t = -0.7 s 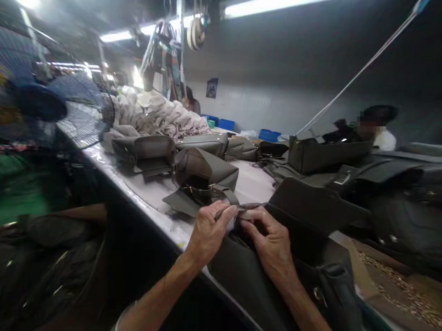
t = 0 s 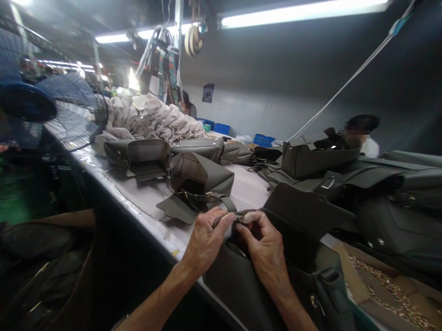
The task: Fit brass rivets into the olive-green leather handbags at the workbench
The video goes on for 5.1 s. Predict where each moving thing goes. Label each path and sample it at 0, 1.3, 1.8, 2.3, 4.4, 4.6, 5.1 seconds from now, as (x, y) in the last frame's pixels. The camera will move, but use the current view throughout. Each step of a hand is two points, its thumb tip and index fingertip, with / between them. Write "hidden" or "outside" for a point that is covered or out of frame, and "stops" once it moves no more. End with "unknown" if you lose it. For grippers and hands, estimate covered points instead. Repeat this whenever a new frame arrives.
olive-green leather handbag: (276, 271) (272, 270) (271, 291) (259, 304) (286, 293) (288, 305) outside
left hand: (233, 212)/(233, 228) (256, 195)/(254, 185) (309, 237)/(316, 227) (306, 239)/(287, 241) (316, 259)/(286, 263) (333, 266)/(294, 270) (316, 265)/(297, 268)

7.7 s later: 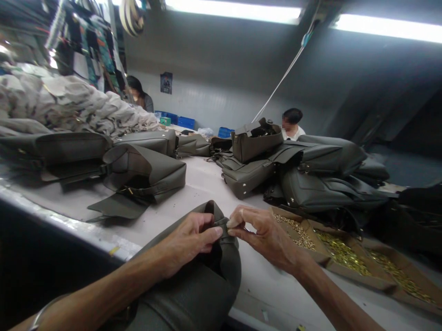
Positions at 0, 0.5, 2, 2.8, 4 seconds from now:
olive-green leather handbag: (190, 280) (193, 275) (187, 283) (184, 285) (182, 267)
left hand: (229, 231)/(225, 235) (226, 226)/(222, 232) (225, 221)/(217, 228) (225, 222)/(219, 228) (242, 174)/(237, 183)
right hand: (229, 233)/(235, 235) (225, 221)/(229, 224) (225, 217)/(227, 223) (223, 217)/(225, 223) (188, 239)/(210, 192)

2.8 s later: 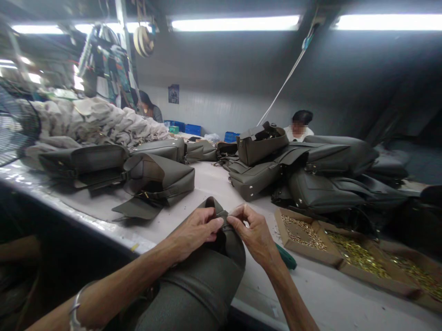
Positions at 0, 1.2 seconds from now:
olive-green leather handbag: (197, 274) (194, 259)
left hand: (231, 219)/(226, 226) (245, 175)/(240, 184)
right hand: (229, 215)/(231, 221) (198, 234)/(217, 193)

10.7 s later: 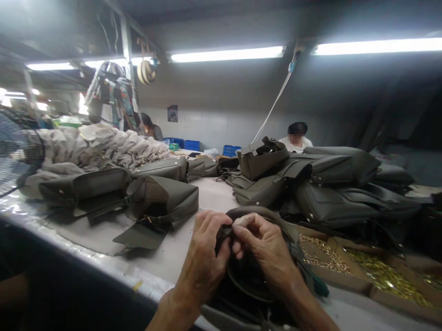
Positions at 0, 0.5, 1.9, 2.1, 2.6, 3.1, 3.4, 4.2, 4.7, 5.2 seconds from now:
olive-green leather handbag: (252, 271) (256, 286) (251, 278) (248, 279) (249, 285) (254, 296) (253, 301) (233, 306) (222, 321) outside
left hand: (221, 236)/(228, 225) (205, 247)/(206, 232) (203, 246)/(210, 241) (202, 244)/(210, 238) (204, 247)/(207, 236) (209, 247)/(209, 237) (218, 257)/(216, 239) (209, 193)/(214, 188) (226, 273)/(231, 282) (213, 284)/(219, 307)
right hand: (232, 225)/(238, 232) (222, 238)/(227, 239) (210, 259)/(209, 263) (210, 258)/(209, 262) (210, 257)/(217, 261) (213, 250)/(222, 253) (217, 254)/(223, 252) (251, 247)/(242, 231) (267, 253)/(246, 228) outside/(227, 289)

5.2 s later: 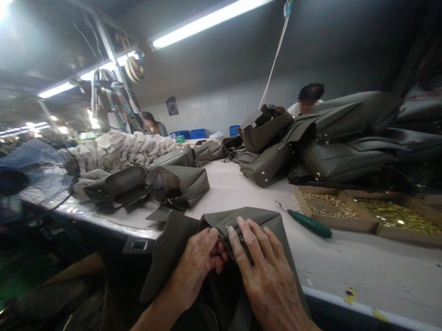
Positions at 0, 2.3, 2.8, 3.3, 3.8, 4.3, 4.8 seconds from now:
olive-green leather handbag: (224, 271) hidden hidden (232, 245) (240, 253) (234, 257) (235, 254)
small brass rivet: hidden hidden hidden hidden (271, 203) (235, 219) (233, 216)
right hand: (244, 256)/(229, 231) (328, 201)/(331, 200) (317, 202)/(318, 198) (313, 203)/(316, 203) (272, 202)/(273, 205) (236, 216)/(236, 220) (233, 215)/(236, 221)

